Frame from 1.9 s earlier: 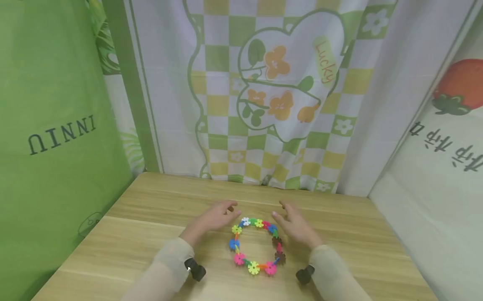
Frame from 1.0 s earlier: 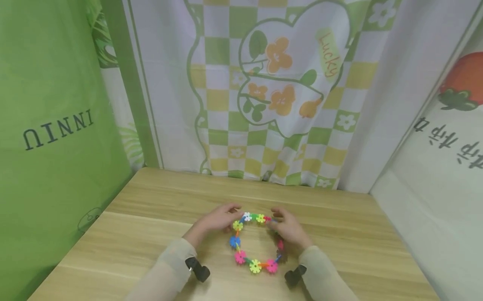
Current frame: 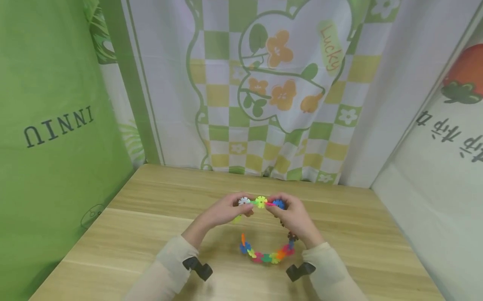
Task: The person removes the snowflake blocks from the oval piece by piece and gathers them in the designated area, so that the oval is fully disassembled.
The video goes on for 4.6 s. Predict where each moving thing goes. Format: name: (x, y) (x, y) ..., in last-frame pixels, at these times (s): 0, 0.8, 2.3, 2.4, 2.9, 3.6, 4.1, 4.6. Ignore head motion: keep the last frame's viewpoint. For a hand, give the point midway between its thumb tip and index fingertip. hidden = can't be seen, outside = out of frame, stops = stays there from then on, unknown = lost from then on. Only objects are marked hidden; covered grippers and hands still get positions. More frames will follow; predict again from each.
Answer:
multicolored oval chain of snowflake blocks: (291, 239) (287, 239) (270, 243) (272, 243) stops
yellow snowflake block: (237, 218) hidden (250, 193) (250, 193) (244, 190) (222, 197) (209, 202) (213, 207)
white snowflake block: (244, 201) (246, 192) (271, 195) (271, 195) (272, 193) stops
left hand: (258, 202) (253, 193) (264, 198) (263, 197) (259, 196) (229, 201) (218, 202) (219, 199)

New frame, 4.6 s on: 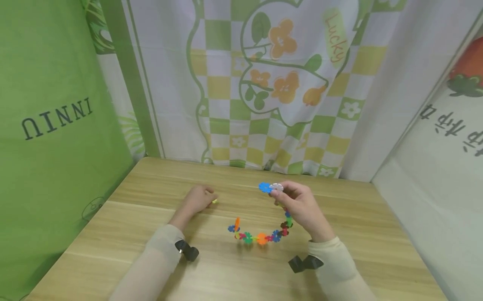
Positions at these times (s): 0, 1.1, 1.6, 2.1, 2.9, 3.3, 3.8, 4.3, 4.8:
left hand: (220, 193) (250, 189) (268, 191) (271, 193) (268, 193) (266, 195) (266, 194) stops

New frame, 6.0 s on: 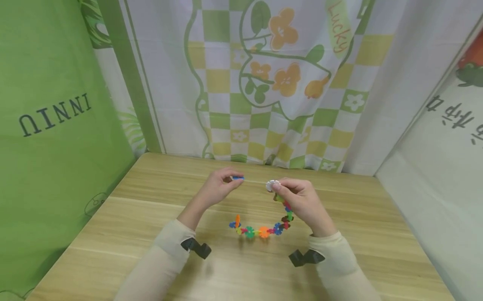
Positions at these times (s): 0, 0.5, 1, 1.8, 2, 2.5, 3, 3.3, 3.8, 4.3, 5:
blue snowflake block: (238, 177) (231, 181) (227, 191) (225, 197) (226, 197) (225, 200) (225, 200) (225, 200) hidden hidden hidden
left hand: (247, 179) (241, 183) (236, 190) (232, 198) (231, 197) (235, 190) (241, 185) (244, 184) (251, 185) (266, 193) (276, 190)

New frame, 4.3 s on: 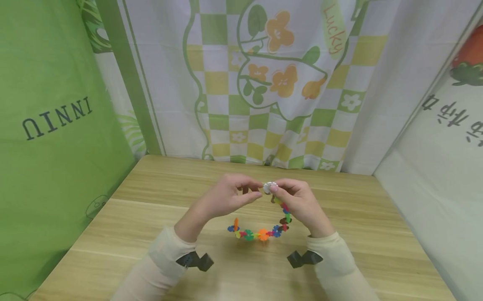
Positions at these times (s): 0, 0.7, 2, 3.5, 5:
multicolored oval chain of snowflake blocks: (276, 231) (275, 232) (290, 228) stops
white snowflake block: (269, 187) (269, 189) (255, 190) (252, 192) (248, 190)
left hand: (265, 192) (275, 189) (263, 189) (261, 195) (255, 191)

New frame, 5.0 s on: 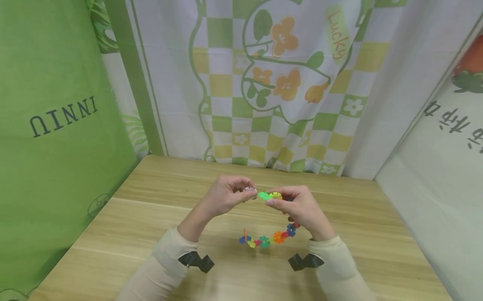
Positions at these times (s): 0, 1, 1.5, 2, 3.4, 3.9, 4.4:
white snowflake block: (251, 191) (248, 192) (247, 192) (246, 195) (237, 199) (236, 201) (234, 205)
left hand: (258, 192) (257, 193) (256, 193) (255, 194) (246, 200) (244, 202) (241, 203)

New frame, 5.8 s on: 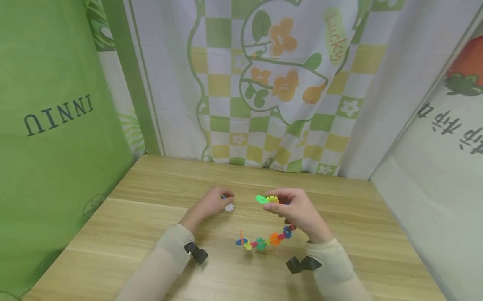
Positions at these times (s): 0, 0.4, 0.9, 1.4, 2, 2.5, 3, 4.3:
left hand: (238, 197) (240, 196) (243, 197) (249, 196) (254, 195) (255, 197) (260, 205) (257, 198)

